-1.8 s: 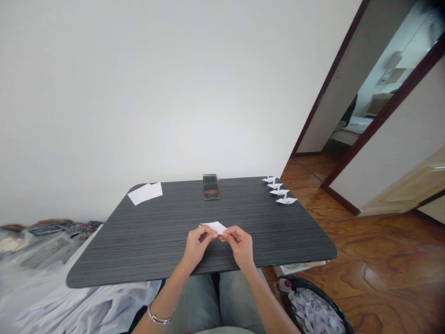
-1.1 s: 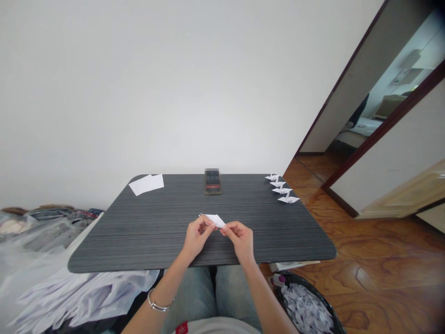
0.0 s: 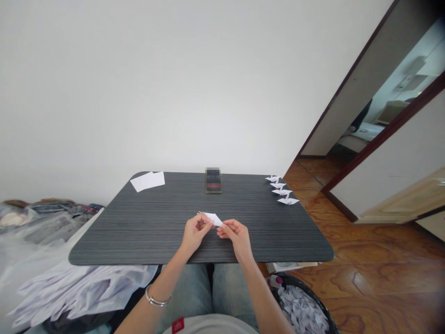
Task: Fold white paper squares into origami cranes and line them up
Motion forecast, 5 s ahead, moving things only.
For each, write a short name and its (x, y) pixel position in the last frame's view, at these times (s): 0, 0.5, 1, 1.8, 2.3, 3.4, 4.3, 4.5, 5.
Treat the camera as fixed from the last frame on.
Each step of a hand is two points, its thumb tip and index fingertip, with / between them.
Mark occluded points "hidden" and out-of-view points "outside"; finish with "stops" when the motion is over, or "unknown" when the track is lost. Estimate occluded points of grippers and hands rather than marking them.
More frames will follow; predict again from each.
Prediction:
partly folded white paper crane: (213, 220) (213, 219) (212, 218) (211, 218) (211, 218) (215, 220) (220, 225) stops
left hand: (214, 223)/(210, 225) (214, 223)/(210, 226) (214, 222)/(209, 226) (213, 221)/(208, 224) (212, 220)/(207, 222) (217, 223)/(211, 226) (221, 230)/(214, 227) (222, 231)/(215, 228) (219, 227)/(211, 226)
right hand: (222, 225)/(222, 225) (224, 223)/(222, 229) (223, 224)/(221, 228) (222, 223)/(220, 231) (225, 223)/(222, 221) (224, 228)/(225, 228) (230, 230)/(233, 235) (232, 231)/(234, 235) (239, 226)/(237, 227)

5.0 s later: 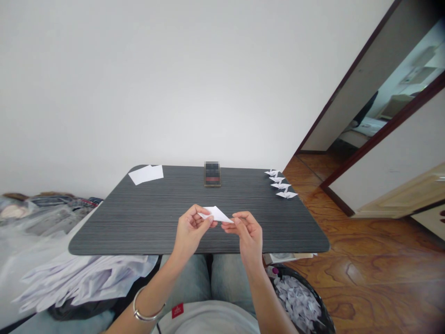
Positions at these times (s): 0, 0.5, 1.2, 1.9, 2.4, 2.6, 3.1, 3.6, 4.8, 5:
partly folded white paper crane: (216, 214) (215, 214) (215, 217) (214, 215) (210, 216) (210, 216) (212, 216) (213, 225) (214, 233) (213, 235)
left hand: (216, 218)/(208, 217) (217, 219)/(209, 217) (216, 221)/(212, 217) (210, 215)/(211, 212) (215, 219)/(209, 209) (214, 218)/(209, 209) (216, 219)/(213, 209) (216, 226)/(215, 221) (216, 231)/(218, 228) (215, 232)/(217, 229)
right hand: (235, 217)/(233, 218) (228, 220)/(225, 226) (224, 222)/(222, 229) (226, 220)/(221, 227) (227, 219)/(222, 225) (223, 223)/(221, 228) (224, 219)/(224, 221) (222, 226)/(223, 224) (221, 229)/(224, 229) (221, 231)/(224, 232)

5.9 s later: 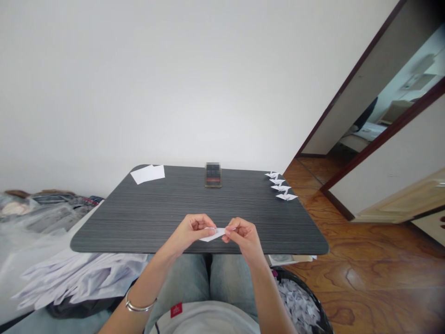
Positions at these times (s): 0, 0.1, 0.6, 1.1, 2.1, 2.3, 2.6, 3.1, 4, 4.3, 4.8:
partly folded white paper crane: (215, 234) (214, 233) (215, 232) (215, 232) (215, 231) (215, 230) (214, 226) (215, 228) (213, 229) stops
left hand: (217, 232)/(215, 231) (216, 229)/(216, 229) (216, 226)/(216, 230) (214, 226)/(212, 233) (216, 228)/(214, 230) (215, 227)/(214, 229) (217, 227)/(218, 225) (216, 229)/(217, 228) (212, 224)/(215, 226) (216, 231)/(214, 226) (214, 231)/(214, 228)
right hand: (226, 231)/(228, 232) (226, 229)/(228, 231) (222, 226)/(222, 228) (219, 228)/(219, 231) (223, 227)/(221, 227) (225, 226)/(223, 226) (225, 226)/(223, 225) (225, 227)/(222, 226) (224, 229)/(221, 231) (224, 229)/(222, 231) (226, 227)/(224, 228)

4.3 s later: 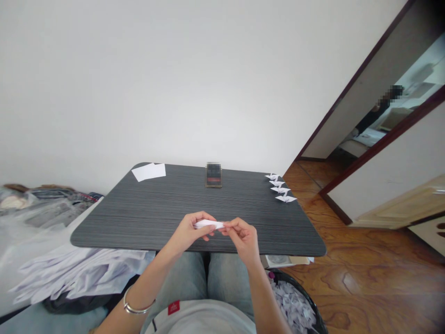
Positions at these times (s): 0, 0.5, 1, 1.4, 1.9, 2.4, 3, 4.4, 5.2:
partly folded white paper crane: (211, 224) (212, 224) (214, 229) (214, 230) (215, 232) (214, 232) (215, 226) (215, 229) (211, 227)
left hand: (218, 228)/(216, 224) (215, 228)/(216, 226) (215, 223)/(218, 230) (215, 225)/(215, 231) (214, 226)/(215, 232) (216, 226)/(216, 233) (215, 226)/(215, 226) (215, 229)/(216, 232) (216, 232)/(214, 226)

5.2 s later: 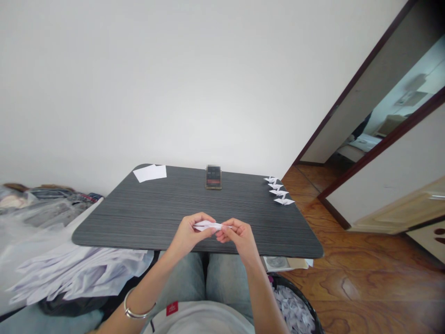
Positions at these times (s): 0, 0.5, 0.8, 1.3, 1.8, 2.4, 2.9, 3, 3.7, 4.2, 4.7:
left hand: (216, 230)/(215, 225) (215, 226)/(213, 223) (215, 226)/(214, 224) (216, 227)/(210, 227) (214, 225)/(210, 225) (214, 223)/(210, 223) (214, 225)/(210, 225) (213, 224)/(209, 224) (216, 224)/(214, 224) (217, 227)/(215, 225) (215, 221)/(213, 221)

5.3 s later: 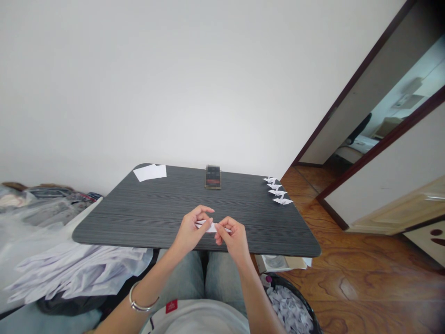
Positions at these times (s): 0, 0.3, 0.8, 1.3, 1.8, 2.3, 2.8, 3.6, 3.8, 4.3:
left hand: (214, 220)/(214, 214) (214, 223)/(214, 215) (212, 220)/(209, 214) (214, 226)/(211, 217) (214, 224)/(213, 216) (216, 220)/(213, 214) (218, 223)/(216, 219) (216, 224)/(214, 218) (217, 225)/(216, 220) (217, 226)/(216, 225)
right hand: (215, 224)/(218, 231) (215, 224)/(218, 231) (219, 224)/(218, 230) (218, 224)/(217, 228) (222, 222)/(220, 227) (222, 215)/(220, 219) (220, 220)/(220, 224) (218, 224)/(221, 221) (218, 224)/(219, 222) (218, 226)/(219, 225)

